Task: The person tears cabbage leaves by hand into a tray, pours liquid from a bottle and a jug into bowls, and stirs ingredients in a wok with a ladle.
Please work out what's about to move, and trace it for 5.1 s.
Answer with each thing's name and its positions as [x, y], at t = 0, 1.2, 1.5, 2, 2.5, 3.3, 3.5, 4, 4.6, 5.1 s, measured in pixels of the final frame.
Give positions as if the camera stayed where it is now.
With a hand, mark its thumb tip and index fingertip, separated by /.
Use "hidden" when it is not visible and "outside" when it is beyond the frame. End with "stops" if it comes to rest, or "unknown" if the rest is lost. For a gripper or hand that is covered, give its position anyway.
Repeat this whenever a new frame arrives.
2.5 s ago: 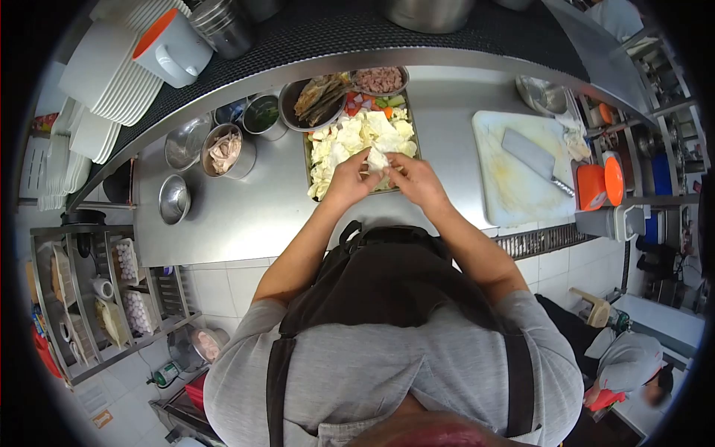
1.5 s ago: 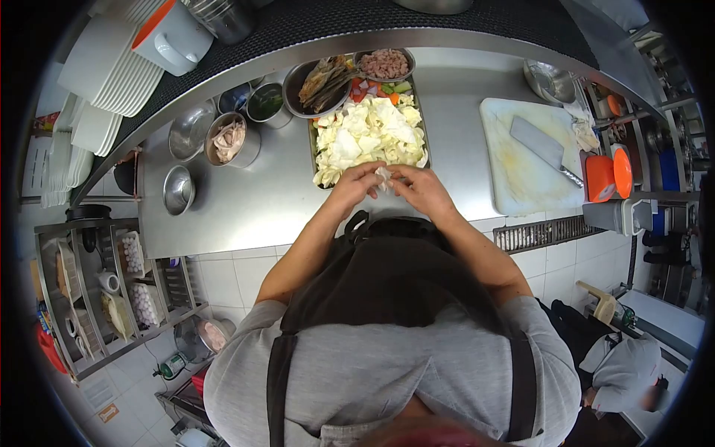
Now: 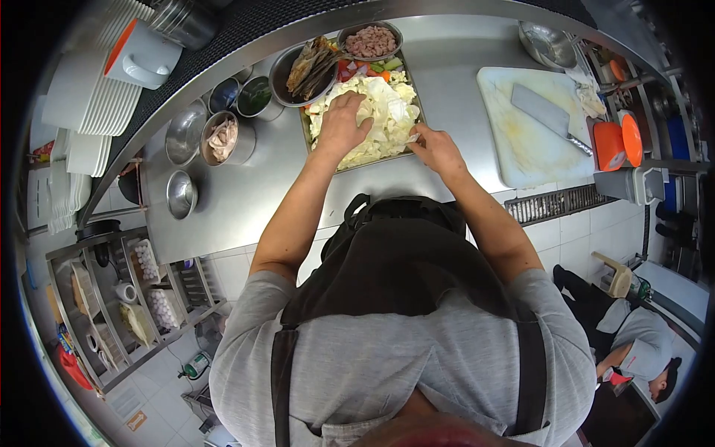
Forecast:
pile of chopped cabbage leaves: [373, 123] [363, 128] [361, 128] [359, 127] [360, 128] [363, 131] [356, 135] [366, 132] stops
pale cabbage leaf piece: hidden hidden hidden hidden hidden [393, 121] [393, 121] [393, 121] [416, 128] [412, 115]
left hand: [369, 119]/[363, 100] [343, 170]/[322, 142] [351, 171]/[321, 137] [361, 168]/[323, 133] [361, 167]/[330, 130] [341, 137]/[334, 117] [335, 134]/[326, 114] [344, 143]/[334, 122] [347, 144]/[334, 127] [328, 142]/[316, 127]
right hand: [412, 146]/[414, 137] [404, 168]/[414, 167] [384, 159]/[388, 151] [389, 154]/[374, 138] [378, 165]/[374, 129] [388, 138]/[386, 121] [386, 139]/[379, 117] [448, 120]/[445, 102] [442, 137]/[442, 124] [448, 127]/[457, 118]

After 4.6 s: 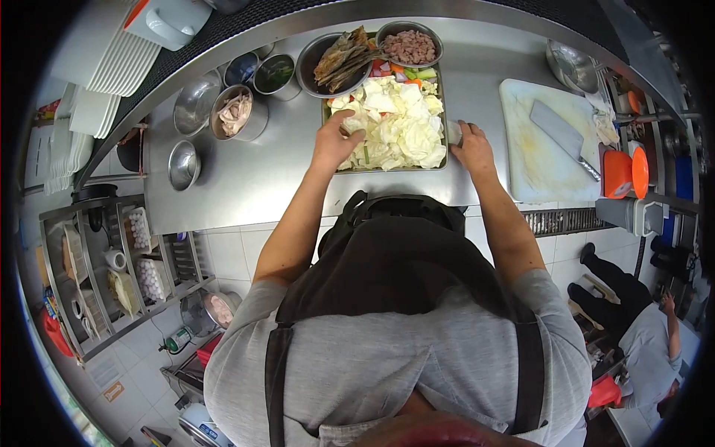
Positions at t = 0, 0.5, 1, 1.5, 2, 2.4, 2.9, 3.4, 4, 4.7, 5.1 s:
pale cabbage leaf piece: [455, 132] [457, 119] [367, 144] [363, 149] [374, 160] [377, 160] [372, 158] hidden hidden hidden hidden
left hand: [364, 135]/[353, 116] [346, 130]/[335, 114] [367, 132]/[372, 134] [370, 131]/[376, 129] [374, 134]/[383, 130] [374, 136]/[384, 132] [391, 153]/[386, 139] [364, 139]/[368, 119] [366, 155]/[357, 153] [371, 121]/[369, 101] [404, 132]/[420, 101]
right hand: [459, 142]/[460, 128] [466, 133]/[476, 125] [386, 143]/[387, 132] [389, 149]/[385, 138] [397, 143]/[390, 136] [399, 144]/[392, 136] [394, 154]/[400, 156] [400, 135]/[405, 133] [434, 145]/[437, 133] [427, 131]/[439, 115] [410, 141]/[431, 105]

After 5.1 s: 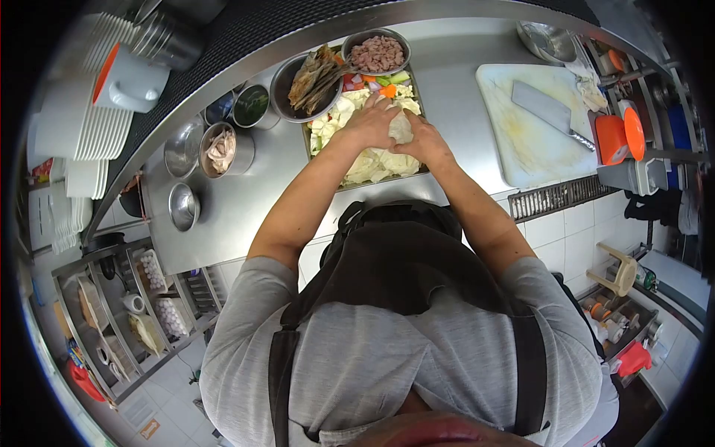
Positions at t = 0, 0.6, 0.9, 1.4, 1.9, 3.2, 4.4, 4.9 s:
left hand: [386, 141]/[396, 107] [377, 161]/[380, 122] [366, 154]/[363, 107] [349, 141]/[340, 116] [352, 138]/[335, 111] [373, 130]/[366, 96] [360, 169]/[356, 139] [356, 159]/[348, 135]
right hand: [393, 150]/[408, 109] [384, 145]/[393, 110] [371, 138]/[373, 102] [378, 132]/[383, 115] [412, 140]/[401, 130] [399, 122]/[397, 101] [403, 160]/[389, 135] [407, 161]/[393, 139]

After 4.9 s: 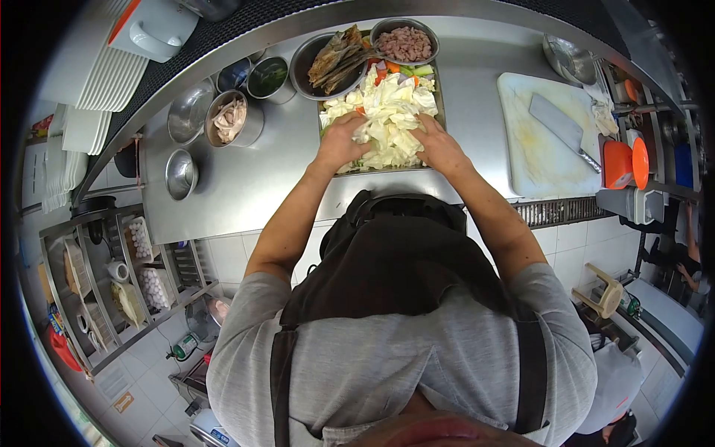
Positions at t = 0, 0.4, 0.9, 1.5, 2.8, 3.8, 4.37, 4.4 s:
left hand: [370, 145]/[366, 120] [359, 126]/[339, 113] [373, 127]/[366, 109] [377, 115]/[373, 100] [376, 125]/[382, 104] [352, 153]/[354, 142] [400, 168]/[379, 131] [400, 167]/[380, 131]
right hand: [421, 154]/[410, 130] [386, 151]/[385, 125] [392, 129]/[389, 112] [386, 129]/[388, 113] [389, 122]/[388, 107] [427, 156]/[425, 134] [408, 164]/[421, 120] [407, 163]/[420, 120]

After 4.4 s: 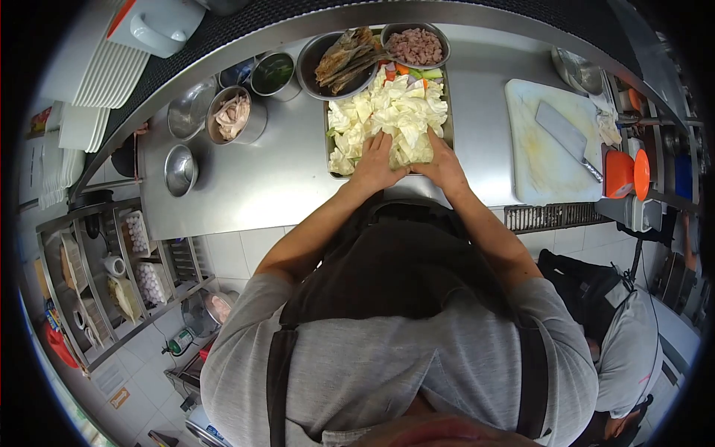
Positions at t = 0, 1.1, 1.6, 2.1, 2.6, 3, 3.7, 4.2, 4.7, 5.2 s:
left hand: [406, 171]/[387, 134] [363, 121]/[361, 105] [386, 148]/[394, 128] [364, 131]/[358, 107] [416, 169]/[409, 136] [411, 162]/[414, 136] [393, 145]/[401, 128] [396, 130]/[400, 110] [394, 155]/[402, 146] [408, 137]/[408, 123]
right hand: [413, 167]/[428, 124] [417, 140]/[425, 109] [427, 156]/[430, 135] [438, 143]/[438, 136] [437, 152]/[437, 145] [438, 155]/[438, 147] [439, 147]/[439, 138] [446, 124]/[441, 111] [444, 120]/[446, 104] [431, 137]/[428, 128]

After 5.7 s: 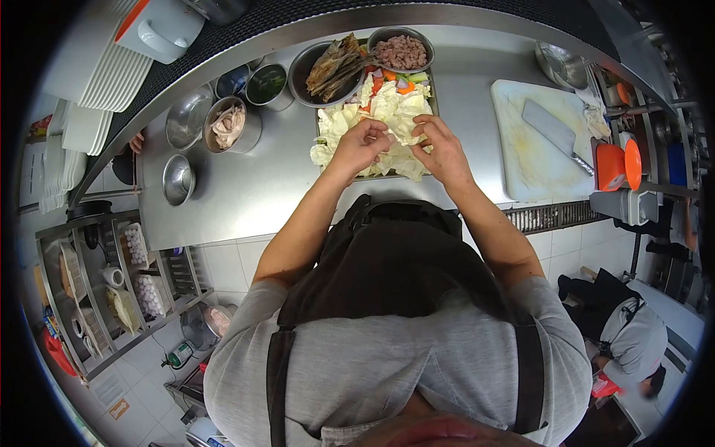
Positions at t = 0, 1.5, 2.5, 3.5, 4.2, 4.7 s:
left hand: [390, 139]/[388, 132] [383, 119]/[377, 101] [403, 121]/[397, 107] [350, 137]/[345, 122] [342, 127]/[342, 112] [349, 130]/[343, 107]
right hand: [415, 146]/[416, 135] [415, 131]/[418, 121] [420, 114]/[421, 111] [437, 114]/[440, 109] [409, 142]/[408, 126] [392, 115]/[399, 107]

